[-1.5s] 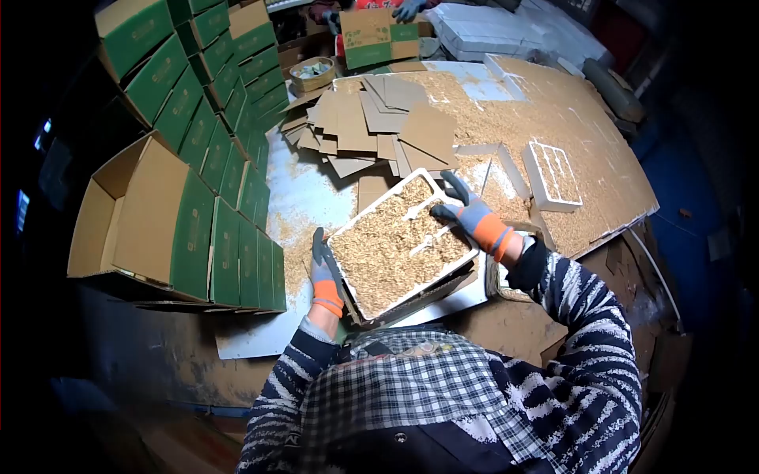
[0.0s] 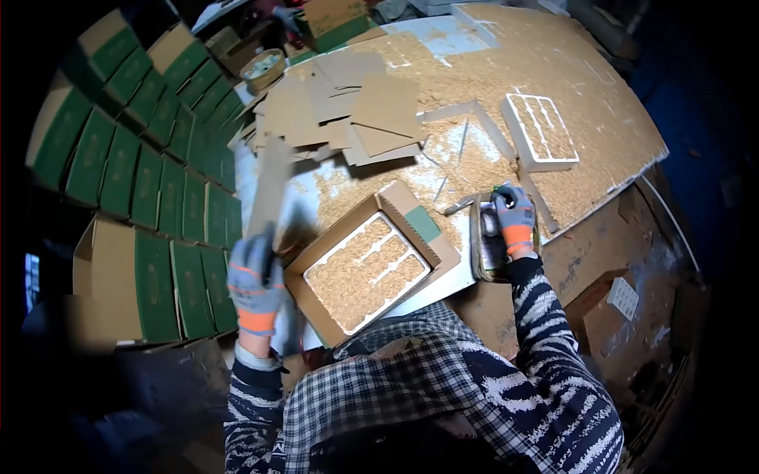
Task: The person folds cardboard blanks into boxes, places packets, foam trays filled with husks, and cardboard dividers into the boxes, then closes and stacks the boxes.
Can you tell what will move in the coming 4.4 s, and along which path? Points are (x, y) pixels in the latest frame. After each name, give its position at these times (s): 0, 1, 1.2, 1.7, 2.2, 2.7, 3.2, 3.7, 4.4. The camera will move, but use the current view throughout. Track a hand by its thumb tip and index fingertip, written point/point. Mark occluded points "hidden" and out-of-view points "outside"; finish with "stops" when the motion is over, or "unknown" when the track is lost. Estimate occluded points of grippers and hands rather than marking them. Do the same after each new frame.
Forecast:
green and brown cardboard box: (362, 267) (360, 274) (350, 282) (117, 176) (89, 257) (86, 289) stops
green and brown cardboard box: (421, 225) (421, 225) (421, 225) (421, 225) (421, 225) (363, 275) (349, 238) (363, 271) (388, 229)
brown cardboard divider sheet: (268, 190) (365, 275) (347, 286) (80, 223) (74, 291) hidden hidden hidden hidden
left hand: (278, 261)/(267, 231) (341, 295)/(329, 287) (319, 296)/(318, 290) (89, 382)/(77, 376) (114, 348)/(102, 344) (326, 286)/(306, 259) (301, 258)/(290, 233) (303, 224)/(303, 209) (278, 251)/(281, 236)
right hand: (493, 201)/(495, 195) (388, 258)/(391, 220) (380, 259)/(382, 215) (153, 144)/(150, 138) (109, 257)/(116, 248) (373, 326)/(360, 293) (372, 232)/(364, 198) (373, 288)/(369, 278) (410, 234)/(406, 202)

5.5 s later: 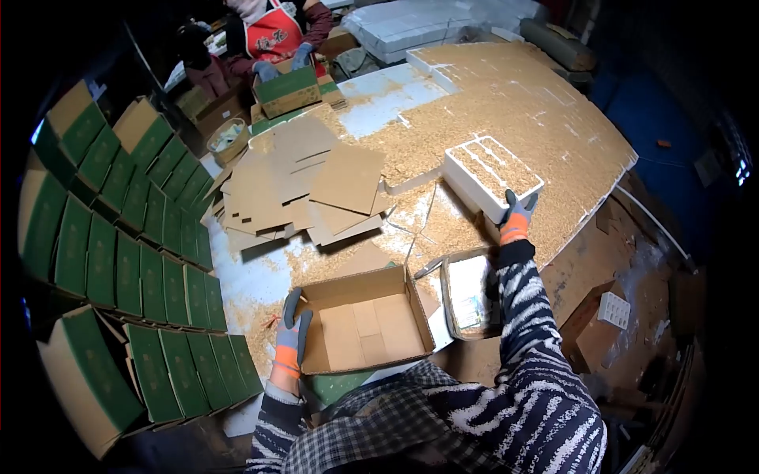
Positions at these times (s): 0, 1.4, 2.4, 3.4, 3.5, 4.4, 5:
green and brown cardboard box: (358, 322) (367, 345) (367, 345) (356, 344) (351, 350) (128, 276) hidden
white foam tray of husks: (493, 174) (370, 344) (370, 344) hidden hidden hidden hidden
brown cardboard divider sheet: (347, 178) (347, 178) (355, 290) (376, 316) (373, 322) (160, 271) hidden
small printed packet: hidden (475, 271) (469, 257) (374, 344) (369, 350) (174, 300) hidden
left hand: (310, 314)/(299, 292) (296, 300)/(274, 275) (322, 348)/(333, 335) (339, 346)/(321, 332) (334, 351)/(318, 334) unknown
right hand: (508, 191)/(533, 190) (460, 287)/(469, 263) (472, 277)/(467, 264) (410, 314)/(406, 289) (404, 321)/(402, 289) (231, 298)/(208, 261) unknown

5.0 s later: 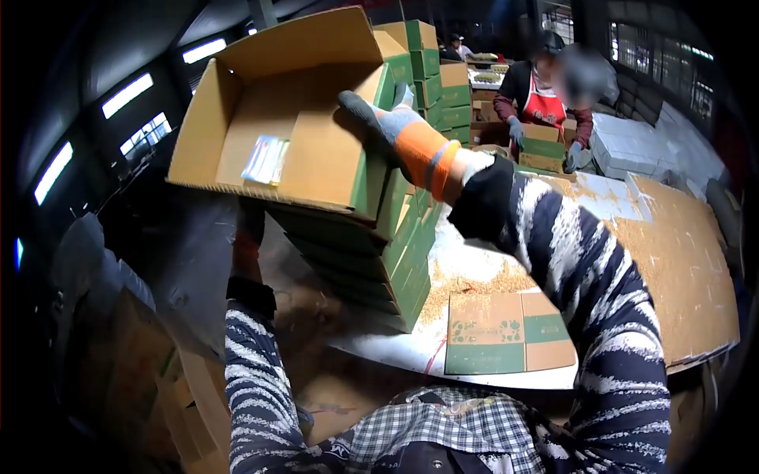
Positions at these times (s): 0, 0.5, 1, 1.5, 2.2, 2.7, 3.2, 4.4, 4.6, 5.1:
green and brown cardboard box: (291, 124) (300, 124) (286, 128) (303, 142) (330, 139) (341, 133) stops
green and brown cardboard box: (508, 334) (508, 334) (508, 334) (508, 334) (508, 334) (505, 322) (515, 344) (551, 315) (550, 316) (546, 291)
brown cardboard divider sheet: (261, 130) (302, 112) (264, 125) hidden hidden hidden hidden hidden hidden hidden
left hand: (239, 199)/(248, 183) (238, 188)/(246, 176) (227, 187)/(235, 178) (227, 195)/(230, 187) (369, 298)/(375, 292) (425, 350)/(429, 340) (484, 331)/(480, 309) (530, 317)/(541, 307) (522, 310)/(532, 301) (539, 300)/(539, 279)
right hand: (350, 106)/(385, 99) (366, 99)/(372, 85) (405, 120)/(430, 109) (385, 168)/(410, 152) (336, 175)/(334, 147) (489, 323)/(506, 298) (515, 351)/(524, 330) (565, 314)/(565, 294) (558, 334)/(545, 316) (555, 326)/(544, 327)

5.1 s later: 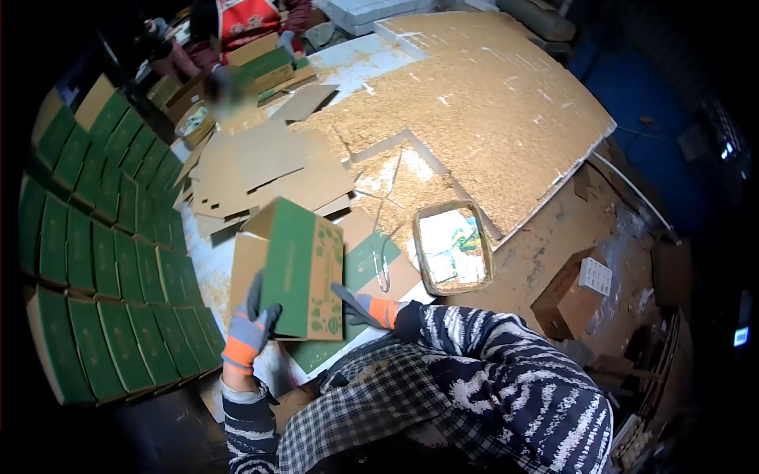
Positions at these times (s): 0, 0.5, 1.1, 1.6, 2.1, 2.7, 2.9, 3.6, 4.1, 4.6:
green and brown cardboard box: (291, 273) (330, 281) (327, 286) (334, 288) (334, 288) (334, 288) (334, 288) (334, 288) (302, 285) hidden
white foam tray of husks: hidden (496, 191) (444, 164) (317, 282) (335, 281) (335, 281) (335, 281) hidden hidden hidden
brown cardboard divider sheet: (269, 154) (269, 154) (269, 154) (269, 154) (269, 154) (243, 148) (287, 196) (329, 280) (291, 285) hidden
small printed packet: hidden hidden hidden hidden hidden (445, 234) (456, 186) (347, 300) (307, 317) hidden
left hand: (276, 313)/(264, 280) (301, 311)/(301, 296) (265, 279)/(268, 266) (278, 298)/(247, 280) (253, 239)/(231, 222) (233, 176)/(224, 170) (266, 275)/(264, 256) (276, 329)/(263, 313) (255, 330)/(261, 313) unknown
right hand: (337, 288)/(334, 283) (506, 207)/(526, 215) (507, 184)/(504, 152) (349, 271)/(340, 232) (432, 240)/(440, 212) (452, 231)/(444, 225) (463, 203)/(454, 195) (370, 232)/(365, 196) (324, 259)/(320, 218) unknown

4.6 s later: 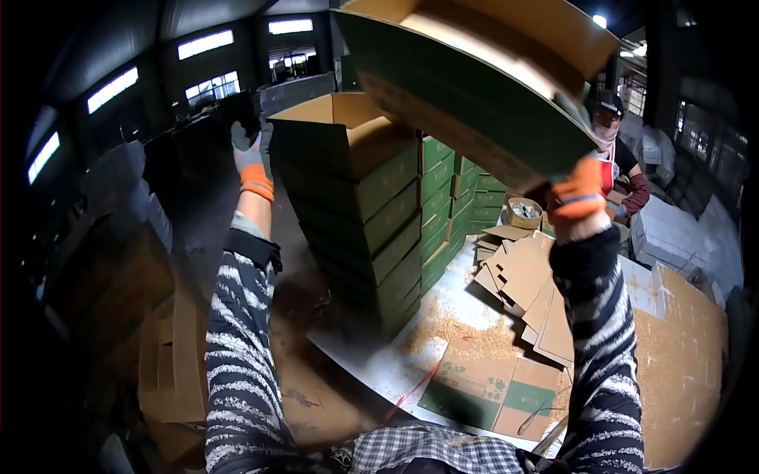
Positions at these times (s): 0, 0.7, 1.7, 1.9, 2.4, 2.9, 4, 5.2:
green and brown cardboard box: (474, 83) (353, 103) (379, 120) stops
green and brown cardboard box: (492, 389) (492, 389) (524, 369) (517, 375) (519, 394) (531, 378) (503, 388) (499, 389)
white foam tray of husks: hidden hidden (639, 378) (639, 378) (639, 378) (639, 378) (641, 375) (508, 393)
left hand: (266, 130)/(248, 118) (290, 148)/(283, 136) (486, 366)/(487, 349) (489, 352)/(490, 343) (493, 385)/(505, 384) (458, 348)/(460, 337) (480, 368)/(475, 349) (473, 373)/(486, 345)
right hand: (555, 113)/(557, 103) (384, 128)/(381, 105) (539, 371)/(557, 347) (534, 394)/(541, 379) (519, 409)/(526, 392) (543, 391)/(549, 374) (639, 393)/(646, 405) (559, 407)/(575, 386)

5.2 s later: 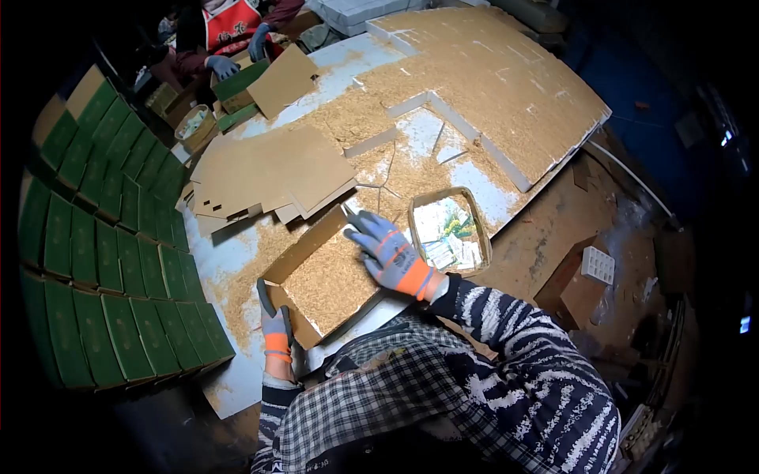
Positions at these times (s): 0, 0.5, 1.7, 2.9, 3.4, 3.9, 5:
green and brown cardboard box: (323, 278) (338, 281) (338, 281) (311, 313) (214, 422) (210, 408) (196, 414)
brown cardboard divider sheet: (311, 169) (309, 162) (263, 155) (288, 317) (206, 435) (198, 418) (192, 422)
small printed packet: hidden hidden (434, 185) (285, 342) (212, 443) (200, 426) (193, 418)
left hand: (282, 309)/(260, 279) (315, 187)/(275, 170) (254, 210)/(248, 186) (297, 329)/(289, 321) (267, 448)/(266, 435) (244, 415)/(241, 402) (253, 420)/(256, 402)
right hand: (369, 254)/(357, 223) (434, 241)/(421, 229) (449, 200)/(446, 192) (347, 283)/(339, 249) (241, 390)/(239, 361) (218, 333)/(220, 310) (197, 317)/(203, 303)

